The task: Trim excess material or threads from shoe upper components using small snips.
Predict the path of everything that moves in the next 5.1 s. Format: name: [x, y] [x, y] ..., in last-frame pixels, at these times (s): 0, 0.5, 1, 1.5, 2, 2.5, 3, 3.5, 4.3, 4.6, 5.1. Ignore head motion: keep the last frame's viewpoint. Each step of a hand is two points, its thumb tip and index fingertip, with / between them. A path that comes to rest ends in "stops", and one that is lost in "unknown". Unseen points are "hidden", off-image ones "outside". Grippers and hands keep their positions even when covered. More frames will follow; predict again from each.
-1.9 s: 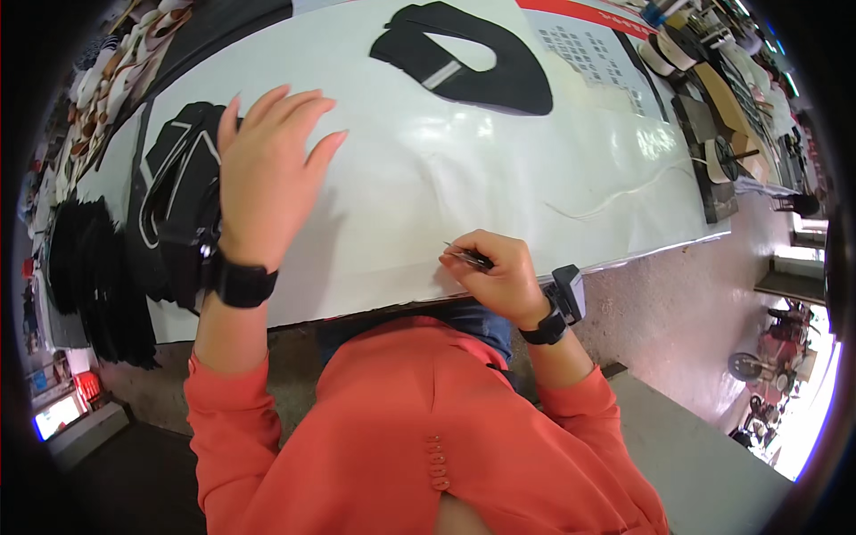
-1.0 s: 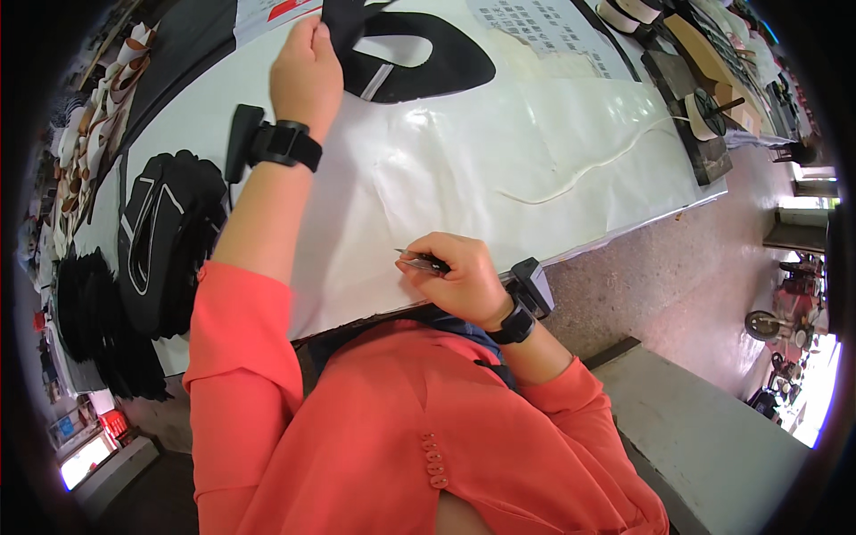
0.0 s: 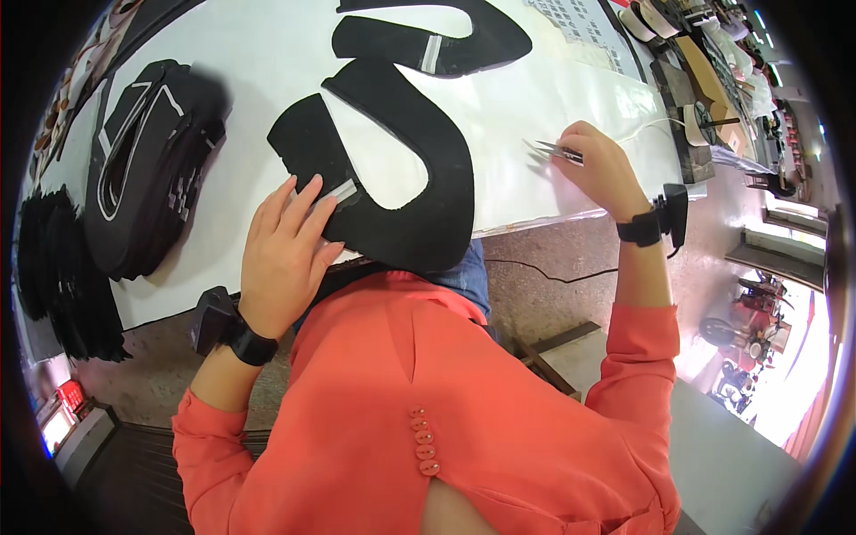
small metal thread snips: [562, 152] [259, 148] [342, 127] [329, 139] [337, 110] [369, 114] [407, 203] [392, 212] [430, 209] [454, 172] [424, 164]
black U-shaped shoe upper: [436, 219] [445, 235] [465, 223] [462, 220] [466, 218] [474, 215] [466, 144] [473, 151] [483, 146] [481, 129] [479, 122]
thin white tape strip: [639, 128] [219, 164] [331, 176] [323, 180] [328, 165] [340, 135] [362, 160] [367, 166] [372, 183] [425, 186] [402, 185]
left hand: [330, 245]/[329, 201] [389, 264]/[390, 224] [322, 235]/[317, 201] [325, 229]/[315, 196] [323, 223]/[324, 192] [330, 186]/[335, 170] [329, 188]/[337, 167] [327, 185]/[341, 156] [349, 232]/[354, 189] [380, 226]/[393, 193] [380, 223]/[392, 194]
right hand: [560, 159]/[563, 148] [265, 158]/[272, 141] [344, 161]/[360, 156] [336, 166]/[353, 155] [343, 136]/[353, 123] [366, 124]/[365, 118] [419, 204]/[392, 179] [403, 220]/[390, 182] [422, 228]/[407, 184] [445, 194]/[449, 188] [425, 185]/[437, 179]

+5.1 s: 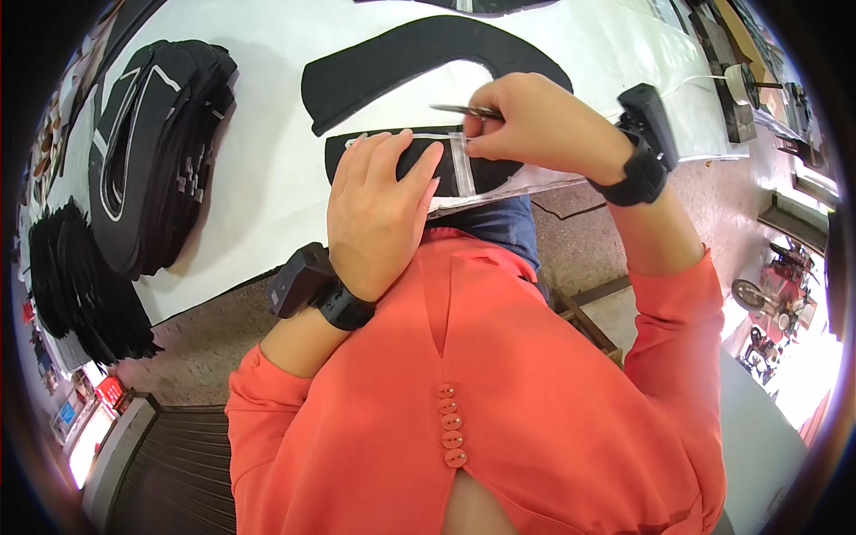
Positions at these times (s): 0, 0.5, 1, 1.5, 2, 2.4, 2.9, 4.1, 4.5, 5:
small metal thread snips: [468, 111] [496, 90] [493, 90] [487, 102] [505, 98] [507, 94] [506, 84] [497, 103] [499, 98] [502, 92]
black U-shaped shoe upper: [528, 64] [524, 60] [522, 58] [532, 68] [528, 68] [528, 63] [520, 56] [520, 169] [521, 167] [527, 162]
thin white tape strip: [447, 135] [443, 133] [444, 129] [454, 131] [476, 131] [487, 127] [495, 119] [483, 138] [485, 138] [494, 127]
left hand: [423, 180]/[436, 146] [423, 182]/[436, 145] [423, 181]/[435, 145] [438, 185]/[445, 153] [459, 183]/[468, 163] [472, 174]/[479, 158] [487, 164]/[501, 147] [452, 185]/[467, 173] [457, 183]/[473, 169] [467, 173]/[489, 159]
right hand: [472, 135]/[483, 127] [473, 126]/[477, 116] [479, 120]/[498, 128] [484, 127]/[497, 129] [498, 126]/[510, 123] [503, 123]/[518, 120] [512, 111]/[525, 106] [504, 127]/[510, 122] [505, 128]/[510, 124] [508, 117]/[518, 110]

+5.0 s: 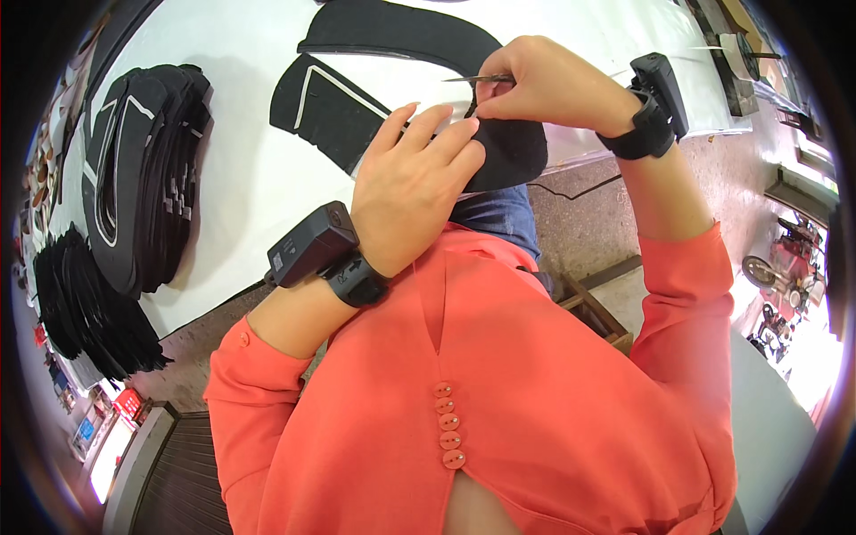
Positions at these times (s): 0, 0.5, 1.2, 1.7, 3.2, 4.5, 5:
small metal thread snips: [481, 78] [473, 71] [469, 95] [473, 88] [444, 121] [449, 89] [450, 104]
black U-shaped shoe upper: [512, 150] [511, 144] [482, 182] [487, 175] [417, 191] [470, 157] [464, 174]
thin white tape strip: [475, 115] [474, 116] [455, 132] [466, 128] [422, 152] [448, 133] [442, 146]
left hand: [450, 166]/[472, 150] [444, 178]/[463, 159] [448, 192]/[455, 172] [451, 177]/[460, 160] [382, 196]/[398, 175] [432, 187]/[442, 168] [422, 201]/[436, 181]
right hand: [490, 103]/[501, 95] [490, 96]/[503, 86] [473, 126]/[488, 124] [482, 119]/[496, 112] [453, 148]/[461, 146] [462, 119]/[480, 108] [461, 133]/[471, 123]

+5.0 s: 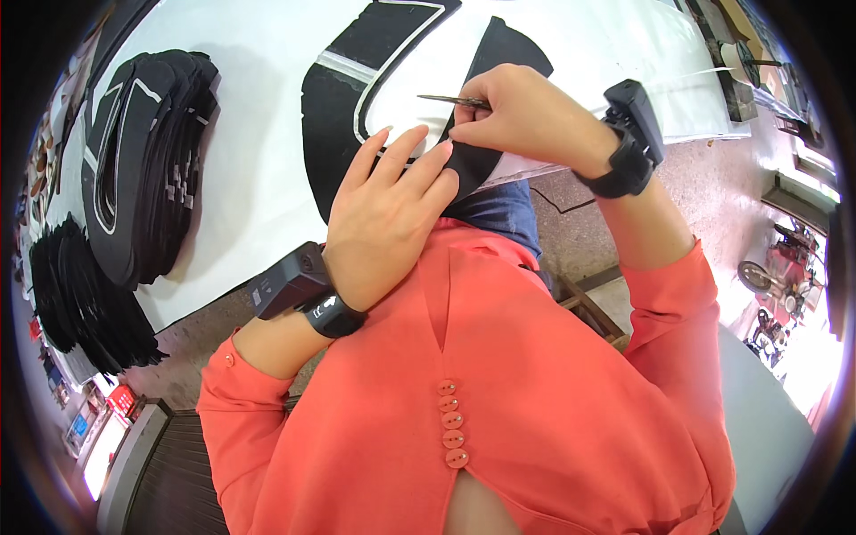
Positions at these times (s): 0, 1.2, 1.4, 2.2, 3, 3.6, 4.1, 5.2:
small metal thread snips: [457, 100] [472, 83] [476, 60] [477, 74] [501, 62] [508, 37] [550, 78] [563, 142]
black U-shaped shoe upper: [471, 169] [336, 183] [338, 182] [316, 192] [315, 184] [316, 163] [442, 203] [441, 199]
thin white tape strip: [449, 140] [461, 123] [464, 112] [460, 123] [474, 105] [481, 87] [509, 71] [531, 118]
left hand: [429, 195]/[443, 175] [437, 187]/[442, 174] [439, 185]/[447, 171] [426, 186]/[446, 173] [437, 168]/[457, 153] [452, 146]/[464, 137] [465, 115]/[482, 106] [495, 128]/[508, 97]
right hand: [468, 128]/[477, 120] [481, 111]/[497, 102] [482, 94]/[496, 87] [480, 104]/[490, 98] [498, 97]/[509, 94] [503, 65]/[516, 66] [541, 85]/[537, 74] [545, 145]/[576, 146]

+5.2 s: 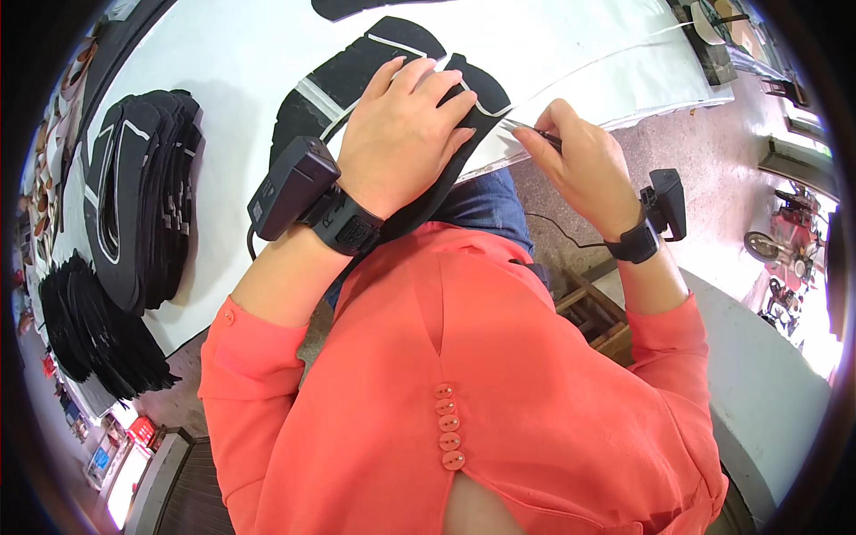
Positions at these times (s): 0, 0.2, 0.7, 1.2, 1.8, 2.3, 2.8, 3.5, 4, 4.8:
small metal thread snips: [532, 131] [524, 126] [533, 96] [468, 153] [409, 165] [417, 164] [413, 173] [421, 183] [563, 55] [476, 28]
black U-shaped shoe upper: [421, 203] [421, 204] [301, 135] [344, 229] [179, 202] [128, 288] stops
black U-shaped shoe upper: [341, 7] [341, 7] [341, 7] [341, 7] [341, 7] [341, 7] [341, 7] outside [450, 81] [497, 165]
thin white tape strip: [498, 112] [494, 115] [595, 45] [595, 45] [595, 45] [595, 45] [595, 45] [595, 45] [619, 28] [432, 48]
left hand: [462, 127]/[471, 95] [460, 126]/[471, 95] [463, 149]/[487, 115] [282, 147]/[278, 126] [130, 196]/[122, 170] [79, 291]/[66, 279] [294, 57]/[290, 39] [414, 44]/[396, 9] [316, 211]/[317, 196] [384, 234]/[385, 186]
right hand: [515, 136]/[547, 133] [509, 129]/[539, 130] [535, 100]/[551, 109] [466, 166]/[468, 149] [404, 180]/[399, 154] [414, 174]/[409, 157] [415, 184]/[410, 168] [415, 191]/[413, 178] [548, 69]/[550, 54] [489, 25]/[490, 17]

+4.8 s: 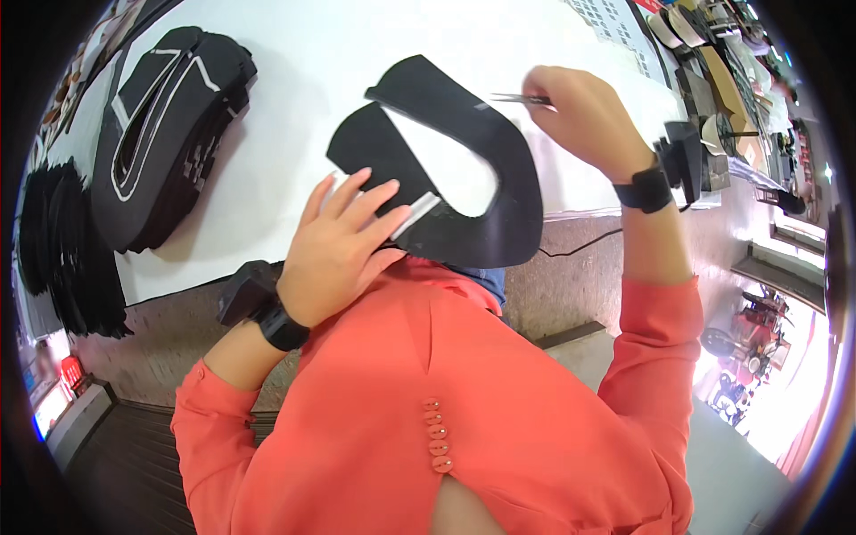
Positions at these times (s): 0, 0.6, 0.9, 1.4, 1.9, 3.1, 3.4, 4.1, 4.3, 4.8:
small metal thread snips: [524, 99] [409, 82] [399, 112] [395, 105] [400, 89] [439, 206] [425, 223] [503, 190] [481, 179] [479, 162]
black U-shaped shoe upper: [508, 222] [519, 230] [519, 230] [519, 230] [519, 229] [528, 159] [532, 161] [530, 136] stops
thin white tape strip: [484, 104] [373, 135] [380, 161] [380, 155] [386, 146] [420, 152] [422, 154] [437, 178] [450, 183] [444, 181]
left hand: [387, 254]/[403, 211] [372, 219]/[370, 175] [369, 218]/[359, 180] [374, 215]/[376, 174] [375, 196]/[379, 168] [377, 170]/[397, 149] [374, 168]/[406, 138] [375, 223]/[382, 182] [406, 224]/[419, 187] [418, 224]/[430, 192]
right hand: [536, 100]/[540, 93] [401, 120]/[414, 119] [403, 142]/[416, 140] [401, 134]/[412, 126] [405, 117]/[417, 110] [453, 202]/[442, 179] [422, 246]/[444, 186] [500, 201]/[496, 173] [490, 186]/[492, 173] [470, 187]/[481, 190]

